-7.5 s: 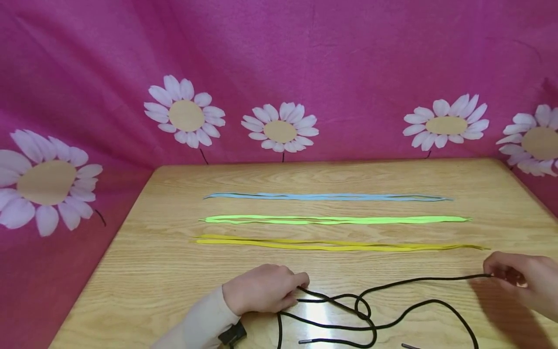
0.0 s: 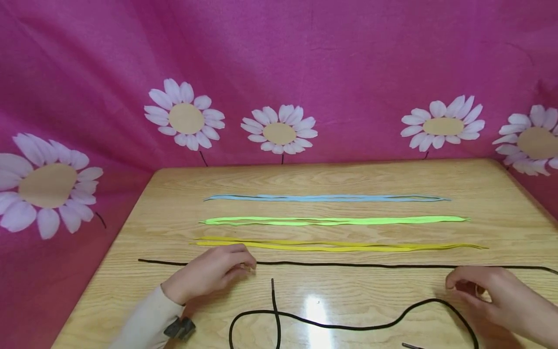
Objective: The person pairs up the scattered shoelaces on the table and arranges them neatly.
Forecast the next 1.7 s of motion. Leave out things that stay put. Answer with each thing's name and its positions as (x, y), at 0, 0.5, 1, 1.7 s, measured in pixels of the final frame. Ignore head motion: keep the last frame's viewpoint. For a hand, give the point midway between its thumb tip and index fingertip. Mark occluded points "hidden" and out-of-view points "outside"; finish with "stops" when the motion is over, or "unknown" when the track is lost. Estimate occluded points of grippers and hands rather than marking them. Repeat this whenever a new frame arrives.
left hand: (257, 267) (275, 280) (274, 282) (269, 283)
right hand: (448, 289) (415, 337) (408, 345) unknown

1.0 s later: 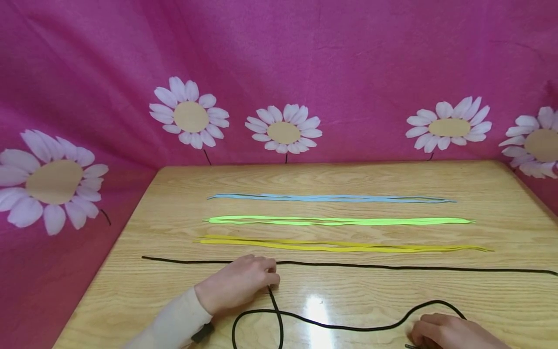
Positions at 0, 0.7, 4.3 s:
black shoelace: (359, 330) (359, 330) (350, 273)
left hand: (277, 281) (272, 283) (162, 256)

